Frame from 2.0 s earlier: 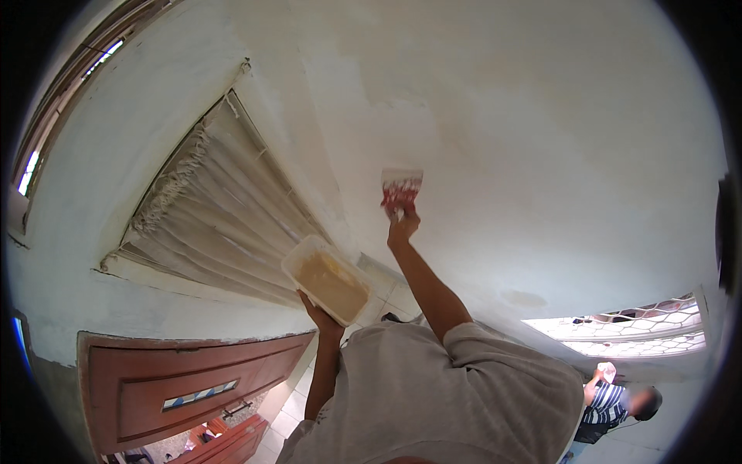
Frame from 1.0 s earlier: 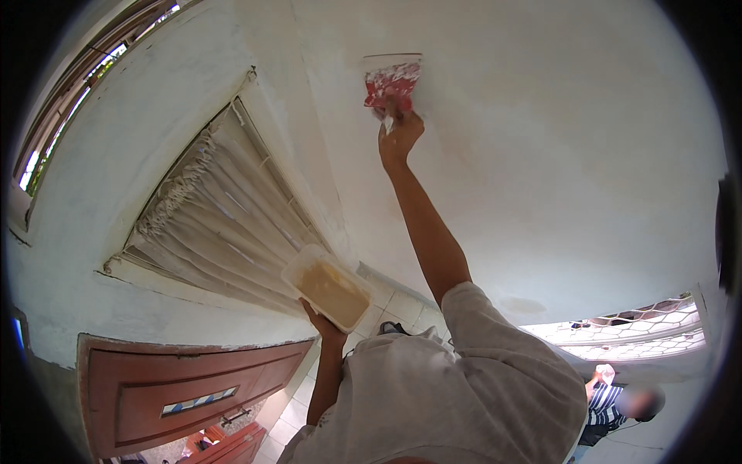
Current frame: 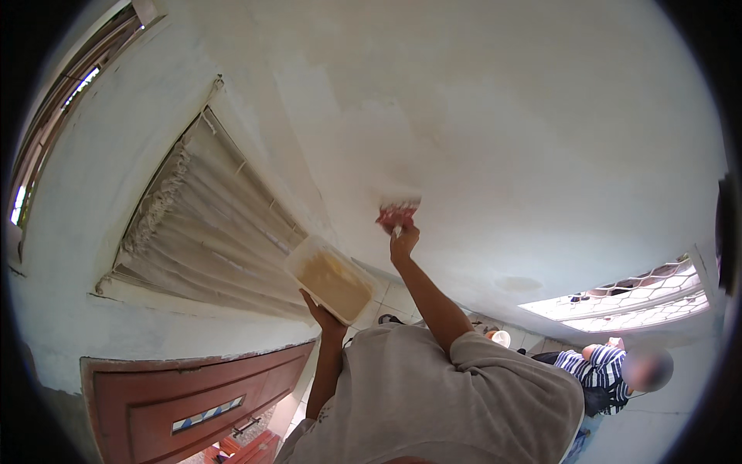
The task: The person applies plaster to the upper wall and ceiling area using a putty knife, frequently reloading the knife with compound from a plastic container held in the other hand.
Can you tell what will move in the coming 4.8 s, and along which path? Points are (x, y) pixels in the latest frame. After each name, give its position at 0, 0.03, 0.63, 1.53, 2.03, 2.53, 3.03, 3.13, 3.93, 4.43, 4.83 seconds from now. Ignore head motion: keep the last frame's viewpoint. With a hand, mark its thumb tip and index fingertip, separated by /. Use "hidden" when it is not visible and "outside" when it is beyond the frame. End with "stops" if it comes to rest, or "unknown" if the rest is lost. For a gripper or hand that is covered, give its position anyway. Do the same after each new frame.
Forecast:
red putty knife: (399, 211) (392, 215) (351, 254) (355, 264) (354, 263) (350, 228) (347, 211) (352, 204) (358, 264) (379, 249) (370, 260)
plastic container of plaster: (330, 280) (329, 280) (336, 277) (357, 295) (364, 298) (364, 299) (354, 302) (353, 306) (342, 289) (345, 285) (356, 291)
left hand: (301, 291)/(321, 271) (299, 291)/(319, 270) (304, 283)/(324, 264) (309, 283)/(334, 269) (312, 284)/(332, 272) (313, 287)/(334, 274) (306, 296)/(327, 280) (303, 298)/(326, 282) (299, 286)/(324, 271) (306, 283)/(334, 268) (314, 277)/(340, 267)
right hand: (395, 213)/(392, 212) (392, 216)/(388, 216) (385, 258)/(370, 240) (356, 240)/(361, 228) (351, 238)/(359, 225) (355, 205)/(365, 200) (359, 194)/(365, 192) (369, 192)/(373, 190) (395, 279)/(381, 267) (403, 270)/(391, 241) (388, 248)/(385, 218)

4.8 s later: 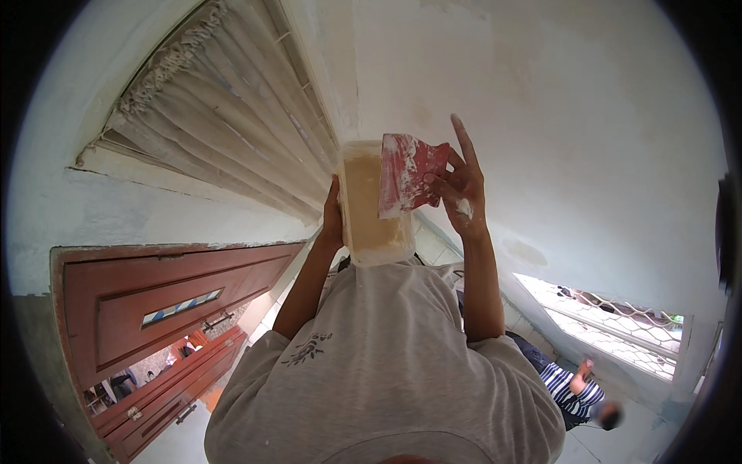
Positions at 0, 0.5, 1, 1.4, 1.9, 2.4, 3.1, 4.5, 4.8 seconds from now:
red putty knife: (410, 174) (401, 177) (403, 172) (412, 140) (415, 117) (431, 109) (422, 139) (426, 142) (388, 193)
plastic container of plaster: (374, 204) (380, 210) (380, 212) (383, 215) (383, 214) (371, 196) (383, 186) hidden (364, 190)
right hand: (437, 166)/(441, 133) (407, 153)/(415, 138) (410, 146)/(423, 139) (425, 117)/(439, 116) (433, 97)/(445, 98) (454, 116)/(459, 106) (434, 146)/(445, 145) (436, 160)/(462, 139) (392, 195)/(400, 184)

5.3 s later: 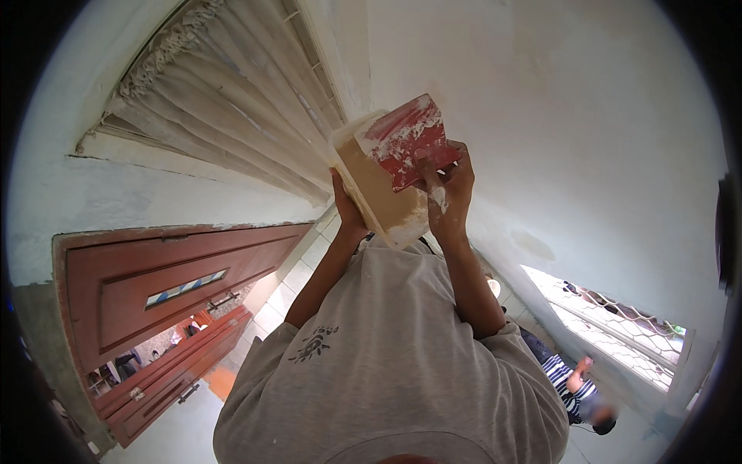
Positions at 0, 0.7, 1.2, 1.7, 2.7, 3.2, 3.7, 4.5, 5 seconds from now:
red putty knife: (410, 140) (408, 143) (413, 141) (395, 162) (401, 168) (408, 168) (417, 154) (410, 184) (403, 191)
plastic container of plaster: (379, 181) (385, 184) (388, 181) (376, 165) (378, 164) (387, 170) (385, 168) (387, 180) (392, 177)
left hand: (329, 170)/(364, 157) (338, 171)/(371, 157) (341, 166)/(377, 153) (330, 166)/(359, 151) (335, 163)/(363, 148) (339, 164)/(372, 151) (336, 163)/(367, 149) (340, 169)/(371, 156) (347, 171)/(377, 158)
right hand: (420, 153)/(432, 147) (429, 155)/(431, 154) (431, 155)/(433, 153) (400, 171)/(410, 174) (404, 163)/(415, 157) (409, 167)/(419, 169) (431, 165)/(440, 166) (421, 188)/(429, 188) (403, 186)/(404, 177)

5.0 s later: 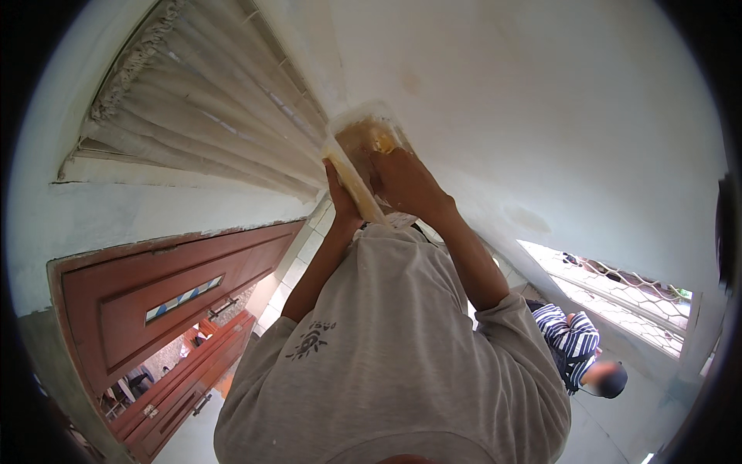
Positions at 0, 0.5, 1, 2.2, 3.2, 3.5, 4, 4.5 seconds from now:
red putty knife: (378, 174) (371, 150) (373, 143) (450, 98) outside outside outside outside
plastic container of plaster: (369, 162) (361, 165) (362, 163) (391, 122) (351, 138) (358, 135) (346, 133) (334, 135)
left hand: (322, 162)/(352, 145) (315, 164)/(345, 146) (314, 161)/(350, 143) (341, 124)/(376, 109) (308, 148)/(335, 131) (315, 143)/(343, 129) (305, 142)/(332, 128) (295, 146)/(322, 131)
right hand: (377, 169)/(378, 160) (374, 172)/(374, 157) (387, 164)/(389, 154) (474, 112)/(465, 102) outside (549, 4)/outside outside outside

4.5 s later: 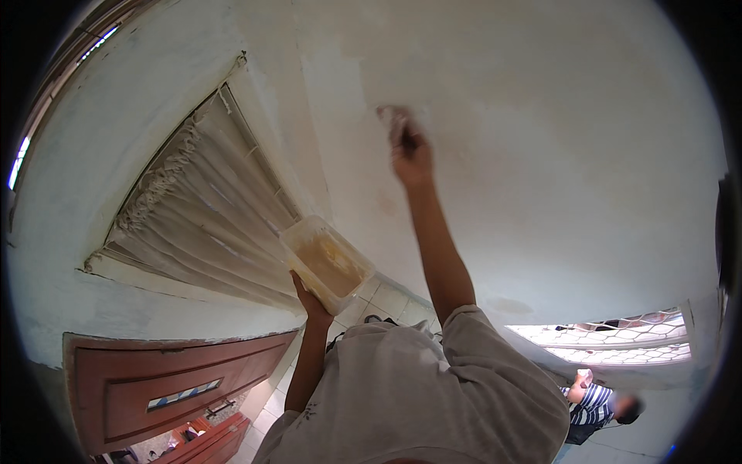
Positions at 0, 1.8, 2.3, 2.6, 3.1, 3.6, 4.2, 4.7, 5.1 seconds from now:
red putty knife: (398, 124) (399, 173) (382, 171) (450, 85) (365, 259) (358, 265) (393, 240) (394, 169) (474, 101)
plastic container of plaster: (326, 263) (340, 272) (342, 274) (340, 266) (345, 269) (342, 271) (348, 266) (333, 264) (332, 261)
left hand: (293, 273)/(314, 259) (309, 283)/(328, 267) (310, 284)/(330, 269) (303, 274)/(324, 259) (300, 263)/(326, 249) (306, 268)/(333, 252) (320, 263)/(344, 250) (313, 272)/(330, 256) (308, 268)/(325, 251)
right hand: (411, 126)/(402, 111) (418, 157)/(405, 147) (397, 163)/(385, 155) (466, 107)/(453, 89) (378, 261)/(374, 248) (366, 265)/(367, 249) (411, 251)/(385, 242) (406, 170)/(394, 162) (482, 135)/(473, 114)

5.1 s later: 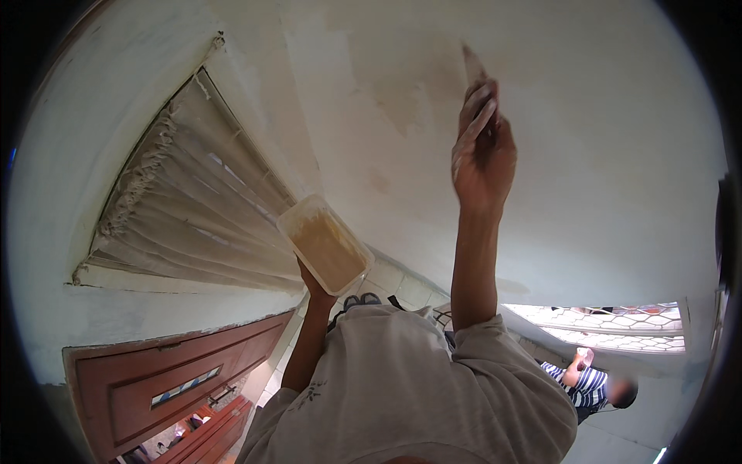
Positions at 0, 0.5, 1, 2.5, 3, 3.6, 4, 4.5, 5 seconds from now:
red putty knife: (478, 79) (442, 94) (399, 110) (459, 47) (400, 78) (415, 112) (412, 144) (512, 89) (376, 102)
right hand: (486, 116)/(477, 92) (463, 112)/(455, 87) (418, 115)/(411, 98) (477, 76)/(461, 53) (423, 86)/(409, 65) (435, 118)/(422, 102) (428, 136)/(411, 121) (517, 135)/(511, 99) (393, 101)/(382, 85)

